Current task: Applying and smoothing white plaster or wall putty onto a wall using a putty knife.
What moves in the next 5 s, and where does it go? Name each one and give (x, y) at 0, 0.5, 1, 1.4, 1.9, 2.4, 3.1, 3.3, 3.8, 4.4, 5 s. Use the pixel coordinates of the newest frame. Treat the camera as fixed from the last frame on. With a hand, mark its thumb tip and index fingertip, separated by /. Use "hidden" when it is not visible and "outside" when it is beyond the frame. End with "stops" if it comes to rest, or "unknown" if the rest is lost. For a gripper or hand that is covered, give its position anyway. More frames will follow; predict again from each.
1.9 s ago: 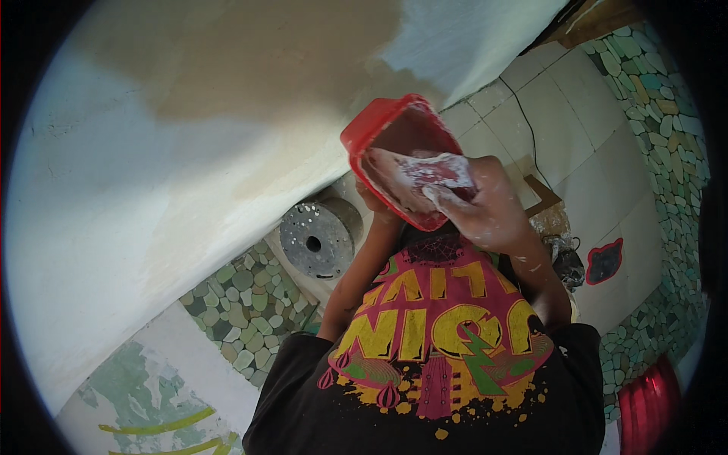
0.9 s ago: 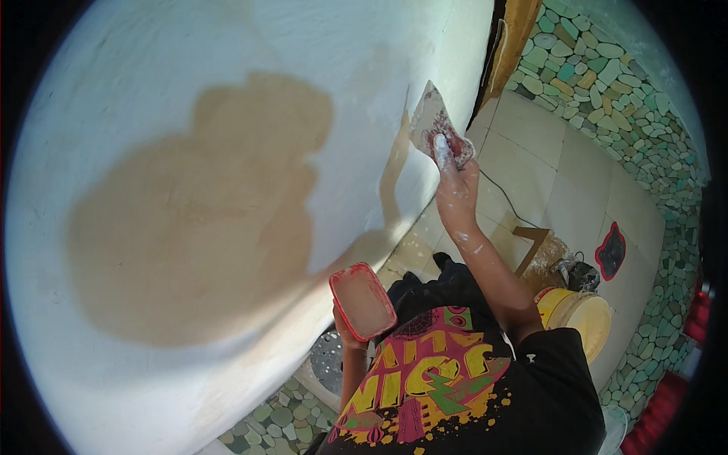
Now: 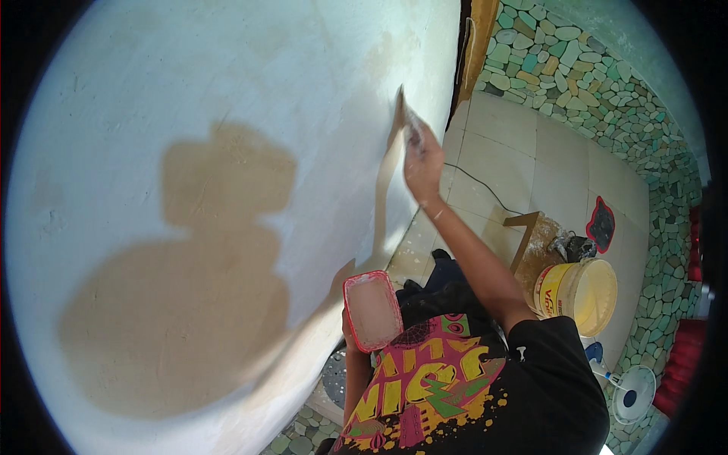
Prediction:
red plastic tub: (372, 311) (383, 291) (398, 278) (387, 283) (382, 306) (359, 346) (349, 344) (346, 345) (344, 336) (348, 335) (352, 333)
plaster-covered red putty knife: (411, 123) (402, 150) (401, 160) (404, 165) (409, 164) (395, 179) (374, 220) (397, 171) (398, 188) (394, 168) (373, 221)
left hand: (345, 302)/(365, 283) (357, 284)/(374, 266) (374, 273)/(387, 255) (365, 278)/(379, 261) (359, 299)/(380, 280) (337, 335)/(359, 320) (328, 329)/(353, 321) (329, 329)/(353, 319) (333, 321)/(352, 313) unknown
right hand: (413, 140)/(409, 121) (408, 164)/(400, 141) (409, 170)/(400, 146) (411, 177)/(400, 159) (409, 179)/(403, 162) (401, 191)/(396, 171) (386, 230)/(376, 209) (400, 195)/(394, 170) (394, 205)/(389, 174) (395, 190)/(388, 165) (378, 234)/(374, 212)

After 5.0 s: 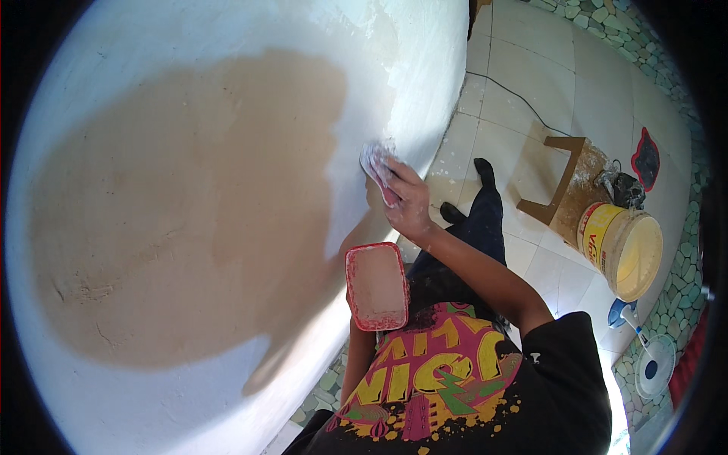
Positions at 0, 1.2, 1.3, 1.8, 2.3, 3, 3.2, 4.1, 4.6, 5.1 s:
red plastic tub: (377, 287) (374, 283) (368, 285) (373, 275) (381, 263) (377, 264) (374, 276) (372, 281) (371, 275) (372, 274)
plaster-covered red putty knife: (379, 171) (408, 150) (413, 103) (405, 106) (386, 127) (410, 75) (365, 98) (417, 63) (416, 78) (388, 89)
left hand: (354, 272)/(377, 259) (354, 270)/(378, 256) (358, 270)/(380, 259) (366, 260)/(387, 249) (369, 248)/(393, 242) (368, 253)/(387, 239) (365, 261)/(379, 249) (358, 269)/(381, 258) (358, 262)/(383, 253) (355, 261)/(373, 248)
right hand: (389, 184)/(377, 161) (405, 163)/(395, 139) (419, 122)/(411, 96) (414, 132)/(398, 94) (408, 150)/(391, 118) (401, 99)/(398, 67) (370, 124)/(372, 89) (426, 90)/(413, 58) (422, 103)/(404, 70) (409, 121)/(392, 88)

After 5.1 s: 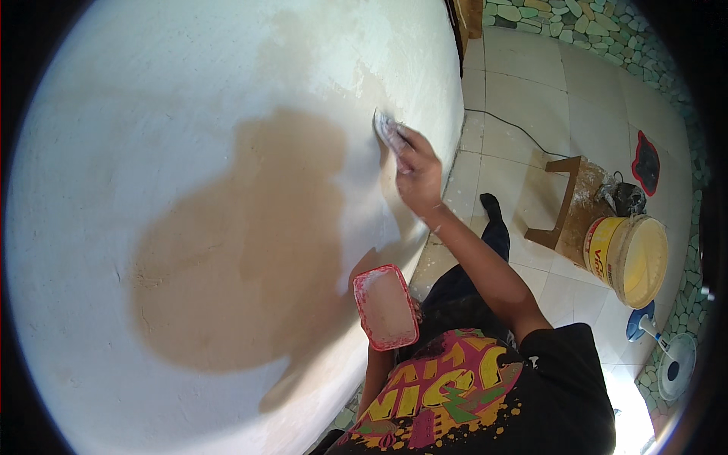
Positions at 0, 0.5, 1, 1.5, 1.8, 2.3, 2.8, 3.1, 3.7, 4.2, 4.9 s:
red plastic tub: (386, 307) (382, 311) (385, 307) (382, 314) (384, 309) (382, 309) (389, 309) (390, 309) (391, 319) (393, 324) (403, 303)
plaster-covered red putty knife: (390, 136) (388, 142) (390, 170) (385, 161) (410, 132) (417, 128) (391, 129) (413, 135) (397, 137) (421, 136) (401, 188)
left hand: (369, 295)/(387, 283) (371, 299)/(389, 286) (371, 298)/(387, 284) (367, 305)/(387, 290) (366, 302)/(389, 287) (366, 305)/(388, 289) (369, 302)/(388, 287) (371, 302)/(389, 285) (384, 310)/(398, 302) (386, 315)/(404, 306) (394, 293)/(413, 284)
right hand: (411, 164)/(393, 135) (406, 157)/(392, 134) (412, 190)/(389, 163) (403, 183)/(385, 160) (412, 152)/(405, 125) (417, 145)/(400, 119) (413, 148)/(391, 125) (412, 149)/(396, 126) (401, 159)/(388, 135) (420, 153)/(410, 133) (412, 197)/(398, 180)

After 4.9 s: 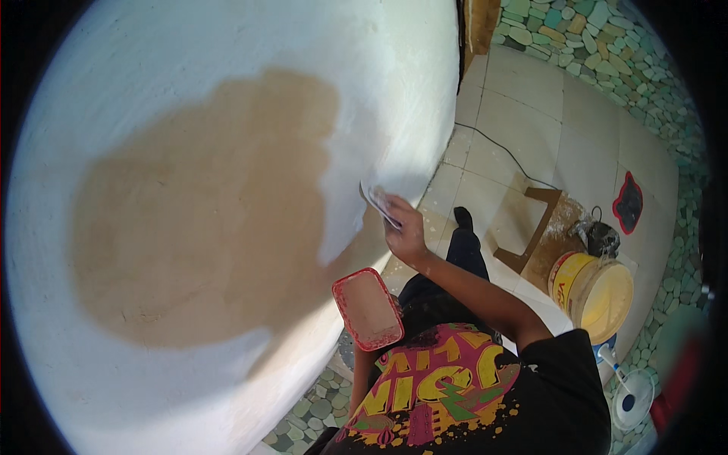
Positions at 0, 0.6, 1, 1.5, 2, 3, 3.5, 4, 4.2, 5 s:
red plastic tub: (367, 309) (388, 279) (386, 266) (382, 267) (381, 268) (372, 296) (363, 289) (363, 280) (366, 280) (371, 285)
plaster-covered red putty knife: (380, 206) (363, 127) (347, 158) (329, 188) (315, 206) (426, 130) (423, 136) (385, 173) (394, 121) (395, 101)
left hand: (360, 299)/(380, 293) (370, 269)/(385, 257) (360, 255)/(387, 237) (352, 248)/(382, 230) (350, 250)/(381, 230) (347, 281)/(379, 265) (354, 273)/(381, 270) (358, 268)/(386, 267) (361, 269)/(389, 268) (362, 275)/(388, 268)
right hand: (389, 216)/(379, 198) (376, 153)/(361, 118) (368, 193)/(343, 154) (362, 201)/(329, 164) (354, 220)/(303, 183) (420, 147)/(418, 127) (421, 153)/(407, 124) (395, 178)/(384, 168) (400, 127)/(392, 119) (398, 133)/(389, 109)

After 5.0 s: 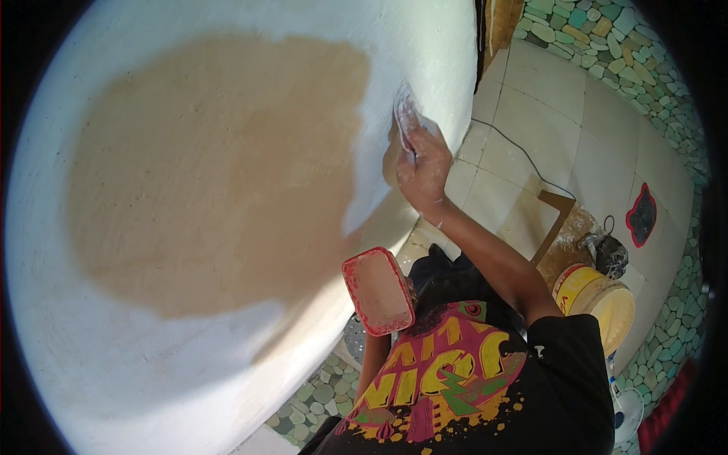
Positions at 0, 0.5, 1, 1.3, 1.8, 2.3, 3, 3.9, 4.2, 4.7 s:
red plastic tub: (378, 291) (401, 255) (422, 238) (421, 238) (417, 238) (405, 244) (410, 246) (408, 245) (411, 245) hidden
plaster-covered red putty knife: (406, 122) (442, 186) (452, 242) (446, 240) (416, 220) (410, 237) (413, 266) (429, 260) (437, 265) (444, 258)
left hand: (370, 281)/(395, 276) (363, 259)/(383, 234) (374, 239)/(398, 210) (376, 232)/(404, 203) (375, 231)/(402, 204) (376, 230)/(399, 206) (374, 242)/(403, 220) (368, 241)/(386, 218) (356, 247)/(385, 216) unknown
right hand: (408, 155)/(399, 131) (444, 190)/(433, 175) (461, 258)/(453, 232) (457, 259)/(446, 231) (434, 251)/(426, 224) (434, 261)/(415, 230) (422, 279)/(413, 248) (437, 281)/(428, 248) (436, 282)/(428, 258) (440, 275)/(436, 253)

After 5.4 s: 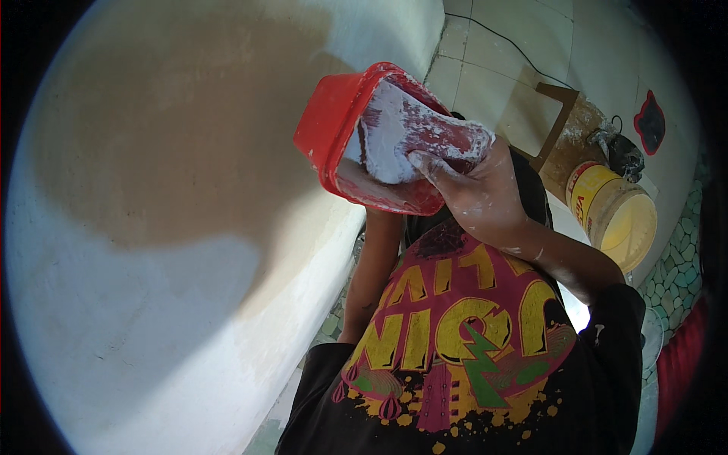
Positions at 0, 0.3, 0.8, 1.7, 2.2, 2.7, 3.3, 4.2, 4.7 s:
red plastic tub: hidden hidden (369, 139) (382, 178) (387, 183) (390, 176) (389, 175) stops
plaster-covered red putty knife: (417, 133) (400, 139) (445, 132) outside outside (347, 51) outside (343, 42) (330, 19)
right hand: (418, 160)/(406, 143) (396, 161)/(385, 137) (452, 162)/(445, 128) (389, 22)/(381, 2) (369, 29)/(366, 2) (338, 64)/(317, 28) (343, 23)/outside (352, 56)/(329, 22) (349, 55)/(315, 10)

